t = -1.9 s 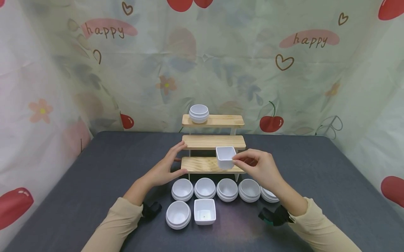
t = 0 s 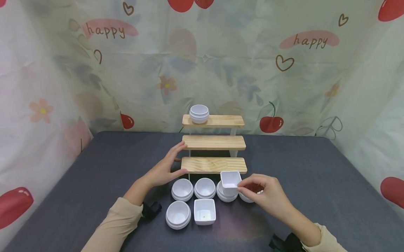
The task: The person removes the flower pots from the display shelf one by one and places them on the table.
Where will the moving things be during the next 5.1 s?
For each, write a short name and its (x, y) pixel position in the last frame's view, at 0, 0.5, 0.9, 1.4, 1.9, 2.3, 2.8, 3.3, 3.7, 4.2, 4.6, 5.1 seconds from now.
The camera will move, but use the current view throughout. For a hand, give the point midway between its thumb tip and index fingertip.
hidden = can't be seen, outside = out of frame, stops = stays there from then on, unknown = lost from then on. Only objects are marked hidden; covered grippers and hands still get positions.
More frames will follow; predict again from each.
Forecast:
white square flower pot: (230, 182) (231, 189) (230, 196) (228, 201) (228, 206) (227, 209) stops
right hand: (236, 186) (237, 194) (237, 200) (235, 207) (234, 210) (233, 213) (233, 214) (233, 216) (232, 217) (234, 210) (233, 195) (230, 159)

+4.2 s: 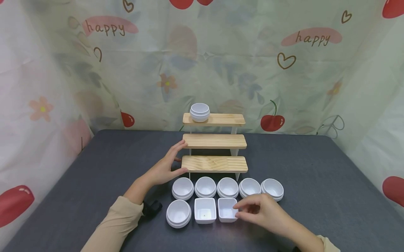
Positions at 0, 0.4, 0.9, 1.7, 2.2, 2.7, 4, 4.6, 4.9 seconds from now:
white round flower pot: (200, 112) (200, 112) (200, 112) (200, 112) (200, 112) (199, 112) (206, 113) (208, 116) (208, 118)
right hand: (234, 209) (234, 194) (231, 158) (215, 116) (205, 112) (201, 114) (208, 115) (211, 119) (210, 121)

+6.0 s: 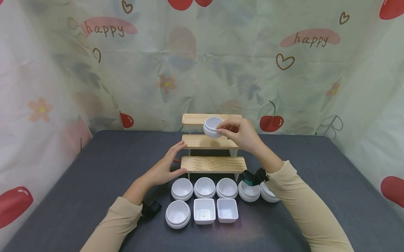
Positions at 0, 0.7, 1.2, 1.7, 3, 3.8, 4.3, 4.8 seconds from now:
white round flower pot: (214, 127) (218, 135) (222, 139) (224, 144) (231, 155) (235, 163) (237, 169) (240, 173)
right hand: (217, 130) (221, 138) (225, 143) (228, 148) (237, 160) (241, 168) (243, 174) (246, 178)

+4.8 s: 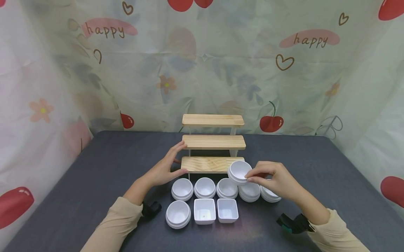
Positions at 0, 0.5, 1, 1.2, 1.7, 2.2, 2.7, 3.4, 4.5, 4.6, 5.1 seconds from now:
white round flower pot: (240, 173) (244, 178) (247, 182) (248, 183) (250, 188) (252, 192) (253, 195) (253, 202) (251, 210) stops
right hand: (246, 178) (251, 183) (254, 187) (255, 188) (257, 193) (258, 196) (260, 199) (260, 206) (259, 214) stops

